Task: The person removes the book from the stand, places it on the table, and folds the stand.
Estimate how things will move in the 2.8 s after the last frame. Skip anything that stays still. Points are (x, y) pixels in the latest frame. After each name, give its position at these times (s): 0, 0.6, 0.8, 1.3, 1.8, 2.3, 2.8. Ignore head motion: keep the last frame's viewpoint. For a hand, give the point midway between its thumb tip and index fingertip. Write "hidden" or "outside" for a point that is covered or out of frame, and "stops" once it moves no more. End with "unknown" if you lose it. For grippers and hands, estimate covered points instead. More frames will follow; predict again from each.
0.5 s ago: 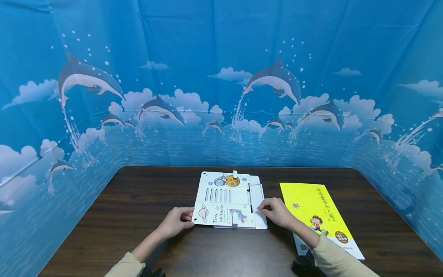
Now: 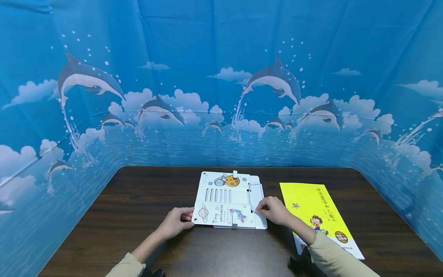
right hand: (251, 212) (234, 217) (229, 220) (228, 220) (228, 214) (236, 188) (234, 178)

